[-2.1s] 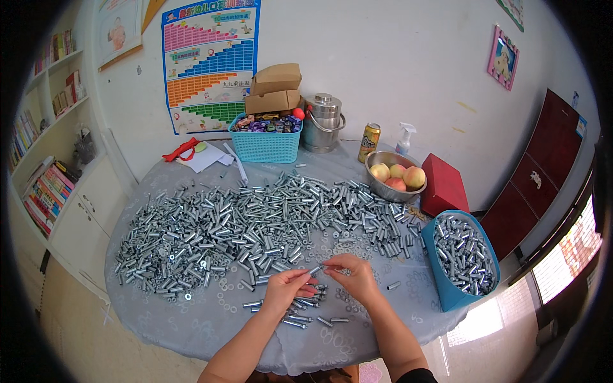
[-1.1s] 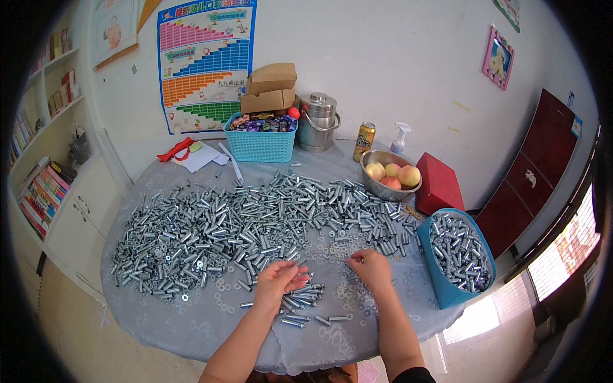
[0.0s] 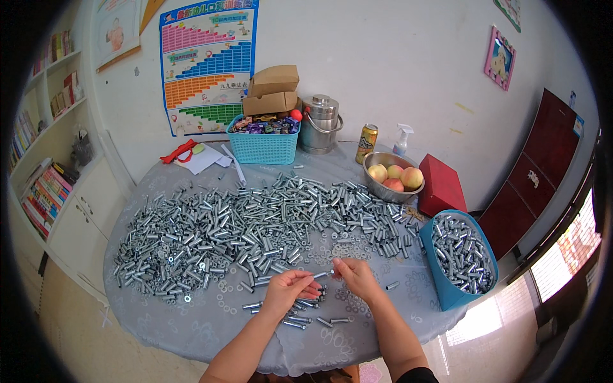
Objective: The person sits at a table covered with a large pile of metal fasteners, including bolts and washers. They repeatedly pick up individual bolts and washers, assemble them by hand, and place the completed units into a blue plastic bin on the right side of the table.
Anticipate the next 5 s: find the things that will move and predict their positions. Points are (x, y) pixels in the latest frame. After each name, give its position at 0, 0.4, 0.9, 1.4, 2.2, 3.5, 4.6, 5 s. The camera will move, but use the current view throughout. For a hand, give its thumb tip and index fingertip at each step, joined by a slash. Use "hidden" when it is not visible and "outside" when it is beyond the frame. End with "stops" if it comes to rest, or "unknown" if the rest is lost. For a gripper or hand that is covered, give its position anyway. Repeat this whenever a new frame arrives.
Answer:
silver sleeve anchor bolt: hidden hidden hidden hidden hidden (266, 250) (284, 262) (292, 270)
thin threaded bolt: hidden hidden hidden hidden hidden hidden (315, 249) (309, 265)
left hand: (309, 278)/(313, 275) (302, 273)/(306, 270) (302, 272)/(306, 270) (306, 283)/(306, 278) (288, 259)/(284, 255) (270, 254)/(265, 247) (289, 266)/(285, 259) (295, 275)/(294, 267)
right hand: (334, 263)/(331, 271) (336, 261)/(326, 268) (337, 260)/(326, 268) (351, 262)/(354, 259) (380, 239)/(379, 235) (355, 249)/(353, 244) (323, 244)/(324, 240) (320, 263)/(321, 256)

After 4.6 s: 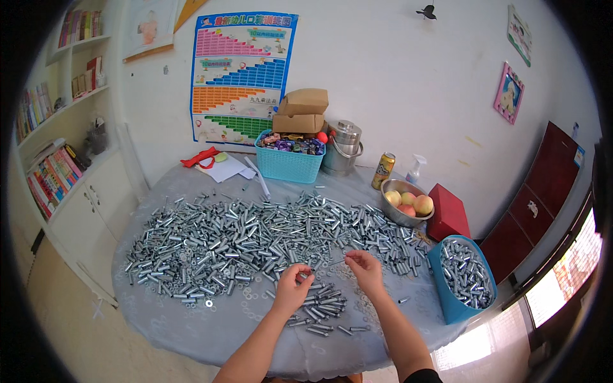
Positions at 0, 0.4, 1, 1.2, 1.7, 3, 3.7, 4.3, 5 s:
silver sleeve anchor bolt: (307, 274) (317, 282) (318, 278) (317, 279) (316, 277) (315, 274) (316, 281) (315, 282) (322, 286)
thin threaded bolt: (337, 263) (332, 278) hidden hidden hidden hidden hidden hidden hidden
small metal washer: hidden hidden hidden hidden hidden (357, 302) (348, 282) (352, 278) (336, 283)
left hand: (312, 278)/(309, 272) (319, 286)/(319, 278) (322, 285)/(321, 272) (319, 283)/(318, 272) (317, 284)/(316, 272) (316, 284)/(315, 273) (313, 283)/(313, 276) (312, 282)/(311, 277) (315, 284)/(315, 282)
right hand: (345, 260)/(346, 256) (343, 276)/(344, 270) (355, 270)/(355, 265) (369, 285)/(367, 281) (358, 307)/(357, 299) (361, 307)/(360, 299) (353, 287)/(350, 280) (354, 282)/(354, 279) (339, 283)/(337, 281)

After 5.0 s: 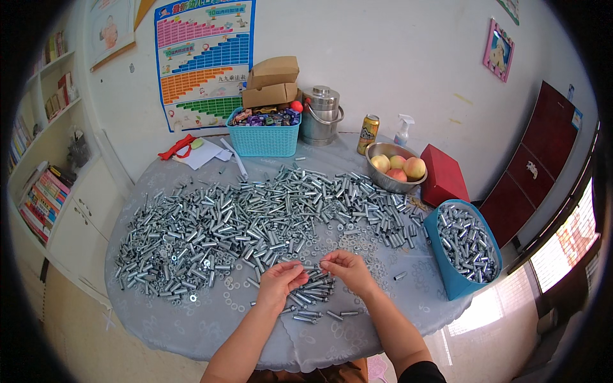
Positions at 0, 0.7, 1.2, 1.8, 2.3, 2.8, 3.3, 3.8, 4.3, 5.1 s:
silver sleeve anchor bolt: (306, 268) (305, 268) (306, 267) (290, 251) (296, 253) (304, 261) (312, 265) (307, 261) (311, 265) hidden
small hex nut: hidden hidden hidden hidden (317, 252) (319, 256) (322, 263) hidden hidden hidden
left hand: (298, 267)/(299, 264) (295, 265)/(299, 266) (295, 266)/(300, 266) (281, 256)/(285, 254) (286, 256)/(289, 254) (294, 262)/(297, 261) (299, 266)/(302, 265) (294, 263)/(297, 262) (299, 266)/(301, 263) (273, 258)/(269, 252)
right hand: (325, 263)/(322, 261) (322, 264)/(317, 260) (321, 266)/(321, 259) (337, 253)/(336, 247) (322, 256)/(319, 248) (322, 262)/(320, 252) (329, 254)/(323, 264) (328, 257)/(320, 262) (321, 264)/(317, 261) (328, 271)/(326, 267)

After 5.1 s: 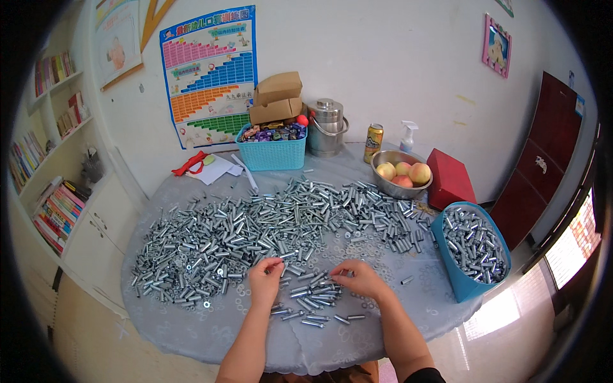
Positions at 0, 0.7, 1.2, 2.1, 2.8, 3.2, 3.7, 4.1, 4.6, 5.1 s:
silver sleeve anchor bolt: (284, 257) (287, 254) (288, 257) (310, 269) (310, 268) (303, 262) (302, 267) (311, 271) (316, 271) (312, 268)
small metal washer: hidden hidden hidden hidden hidden (344, 273) (333, 270) (321, 273) hidden hidden
left hand: (284, 266)/(280, 261) (285, 261)/(285, 258) (286, 260)/(284, 254) (311, 274)/(311, 266) (316, 276)/(313, 263) (305, 268)/(302, 260) (302, 267)/(300, 262) (301, 270)/(302, 267) (306, 272)/(309, 270) (301, 270)/(304, 267)
right hand: (336, 277)/(334, 274) (382, 239)/(381, 235) (334, 254)/(332, 250) (331, 261)/(335, 239) (319, 271)/(314, 256) (348, 272)/(351, 266) (335, 272)/(339, 268) (324, 275)/(325, 271) (346, 256)/(345, 250) (361, 267)/(363, 262)

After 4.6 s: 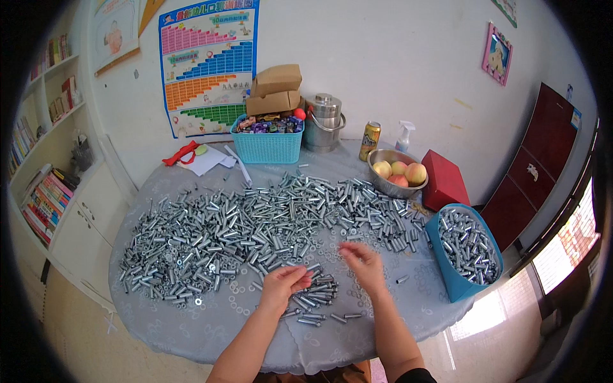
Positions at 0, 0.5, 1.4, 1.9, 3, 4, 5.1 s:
small hex nut: hidden hidden hidden (361, 257) (326, 266) (320, 267) hidden
left hand: (301, 269)/(304, 268) (297, 267)/(299, 264) (301, 270)/(305, 269) (299, 268)/(301, 267) (303, 270)/(305, 269) (300, 269)/(301, 264) (256, 285)/(264, 278)
right hand: (343, 254)/(341, 247) (355, 265)/(357, 260) (327, 265)/(325, 259) (362, 258)/(365, 253) (331, 260)/(327, 269) (324, 268)/(322, 263) (329, 266)/(329, 262)

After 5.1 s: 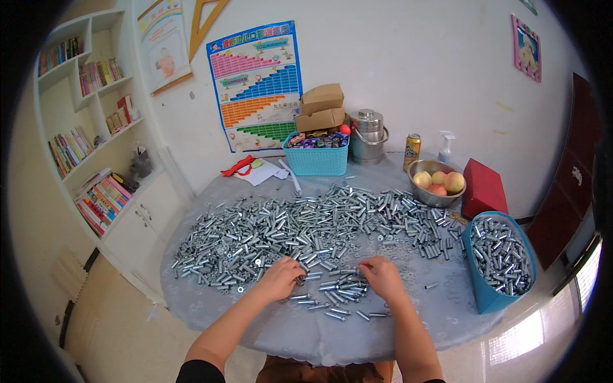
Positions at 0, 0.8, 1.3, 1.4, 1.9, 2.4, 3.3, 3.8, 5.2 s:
silver sleeve anchor bolt: hidden (307, 247) (310, 252) (312, 253) (321, 256) (332, 267) (331, 261) (330, 265) (336, 268)
thin threaded bolt: hidden hidden hidden (352, 243) (352, 243) (353, 257) hidden hidden hidden
small metal washer: hidden hidden hidden hidden hidden hidden hidden (390, 281) (349, 270)
left hand: (294, 280)/(303, 275) (308, 252)/(305, 246) (317, 255)/(313, 250) (318, 255)/(315, 250) (322, 259)/(321, 253) (333, 271)/(331, 264) (331, 268)/(332, 256) (330, 268)/(330, 257) (327, 267)/(327, 263)
right hand: (363, 268)/(363, 264) (374, 258)/(374, 253) (351, 245)/(356, 242) (351, 245)/(356, 243) (350, 249)/(354, 240) (352, 263)/(358, 248) (393, 274)/(394, 270) (391, 286)/(396, 280) (351, 273)/(355, 271)

